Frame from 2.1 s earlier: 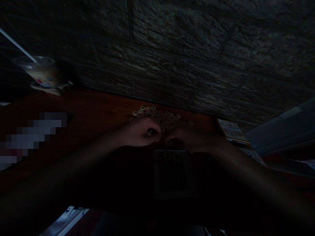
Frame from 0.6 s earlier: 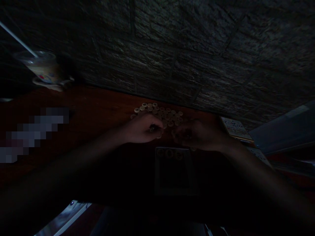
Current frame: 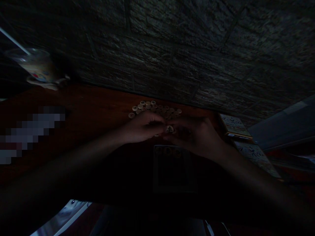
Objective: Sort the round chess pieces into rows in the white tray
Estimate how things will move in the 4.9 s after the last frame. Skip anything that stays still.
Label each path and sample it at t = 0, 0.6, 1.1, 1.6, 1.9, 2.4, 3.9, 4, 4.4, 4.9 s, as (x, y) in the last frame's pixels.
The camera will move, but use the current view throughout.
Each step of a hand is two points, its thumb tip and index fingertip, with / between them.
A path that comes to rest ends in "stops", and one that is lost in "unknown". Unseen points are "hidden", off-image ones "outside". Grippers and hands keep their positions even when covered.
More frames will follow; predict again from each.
round wooden chess piece with dark character: (170, 129) (158, 149) (159, 149) (160, 150) (160, 149) (160, 150) stops
left hand: (166, 128)/(164, 135) (159, 119)/(161, 127) (164, 150)/(163, 145) (165, 154)/(170, 149) (165, 155)/(168, 149) (166, 154)/(164, 149) (162, 157)/(163, 152) (162, 155)/(163, 152) (162, 154)/(163, 153) (162, 129)/(162, 131)
right hand: (168, 136)/(167, 132) (163, 152)/(157, 150) (178, 152)/(171, 143) (179, 155)/(172, 151) (179, 156)/(175, 153) (183, 153)/(177, 153) (183, 158)/(178, 155) (184, 157)/(179, 156) (184, 156)/(178, 156) (200, 136)/(197, 136)

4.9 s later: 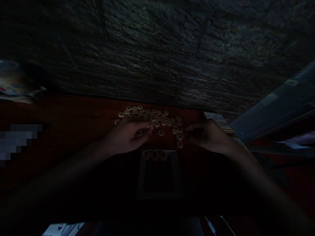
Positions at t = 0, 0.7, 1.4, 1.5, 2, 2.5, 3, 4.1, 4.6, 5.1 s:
left hand: (148, 133)/(149, 135) (137, 119)/(137, 122) (147, 140)/(146, 137) (148, 142)/(147, 138) (146, 141)/(149, 140) (149, 135)/(149, 136) (149, 135)/(149, 137) (149, 134)/(150, 135) (150, 135)/(152, 134) (148, 134)/(151, 133)
right hand: (185, 136)/(184, 136) (184, 130)/(180, 131) (185, 129)/(180, 129) (184, 130)/(179, 129) (177, 128)/(173, 127) (168, 124)/(164, 120) (167, 133)/(163, 130) (174, 127)/(172, 125) (168, 131)/(164, 130) (160, 136)/(158, 131)

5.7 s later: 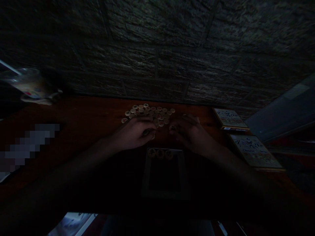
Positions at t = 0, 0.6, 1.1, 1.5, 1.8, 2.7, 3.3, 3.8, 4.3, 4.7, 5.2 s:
round wooden chess piece: hidden (178, 136) (178, 136) (173, 138) (171, 139) (171, 139) (172, 139) (175, 139) (180, 137) (179, 146) (177, 154)
left hand: (154, 132)/(156, 133) (154, 132)/(156, 132) (154, 139)/(156, 135) (154, 139)/(158, 135) (154, 138)/(158, 135) (151, 137)/(158, 135) stops
right hand: (172, 132)/(171, 129) (195, 123)/(189, 117) (182, 138)/(176, 128) (178, 142)/(171, 134) (180, 141)/(172, 133) (186, 131)/(180, 128) (174, 144)/(169, 140) (175, 142)/(171, 138) (179, 139)/(175, 134) (186, 156)/(175, 148) (184, 161)/(175, 155)

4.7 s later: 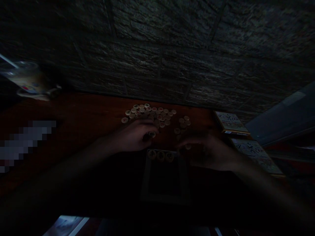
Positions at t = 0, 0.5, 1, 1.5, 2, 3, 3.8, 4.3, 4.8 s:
round wooden chess piece: (180, 148) (178, 156) (178, 158) (178, 158) (178, 158) (178, 158) hidden hidden hidden
round wooden chess piece: (179, 138) (179, 138) (179, 139) (170, 139) stops
round wooden chess piece: hidden hidden hidden hidden (188, 138) (189, 138) (179, 155) stops
left hand: (151, 137)/(160, 135) (152, 137)/(160, 135) (153, 137)/(160, 135) (154, 136)/(161, 134) (153, 135)/(160, 132) (156, 137)/(159, 132) (158, 138)/(162, 138) (157, 139)/(163, 139) (150, 129)/(158, 127)
right hand: (187, 159)/(176, 151) (185, 164)/(176, 158) (182, 152)/(177, 146) (172, 143)/(168, 139) (190, 127)/(187, 124) (191, 139)/(187, 139) (185, 164)/(180, 159) (185, 163)/(179, 158) (184, 161)/(182, 160)

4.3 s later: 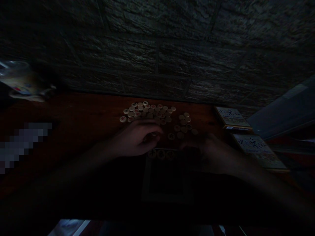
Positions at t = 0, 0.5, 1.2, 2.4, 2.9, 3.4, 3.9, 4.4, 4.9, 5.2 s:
left hand: (157, 138)/(162, 137) (150, 127)/(157, 125) (143, 114)/(148, 113) (144, 116)/(149, 115) stops
right hand: (186, 161)/(180, 156) (185, 158)/(183, 158) (183, 141)/(175, 138) (188, 134)/(181, 129) (190, 135)/(182, 130) (189, 128)/(184, 128) (194, 135)/(193, 136) (196, 130)/(192, 132) (189, 125)/(183, 122) (185, 126)/(181, 124)

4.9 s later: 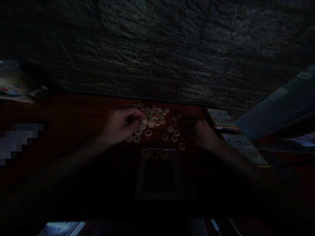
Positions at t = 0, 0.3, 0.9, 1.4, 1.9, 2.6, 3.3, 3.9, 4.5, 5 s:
left hand: (140, 118)/(145, 119) (140, 118)/(145, 118) (140, 119)/(145, 119) (140, 120)/(146, 120) (141, 120)/(147, 120) (141, 120)/(146, 120) (141, 120)/(146, 120) (141, 120)/(146, 120) (141, 120)/(146, 120) (146, 129)/(149, 128)
right hand: (182, 125)/(177, 123) (178, 126)/(174, 125) (179, 124)/(175, 120) (177, 123)/(170, 121) (175, 128)/(170, 128) (173, 124)/(174, 127) (178, 120)/(176, 119) (177, 120)/(176, 122) (189, 116)/(184, 115) (186, 122)/(182, 118)

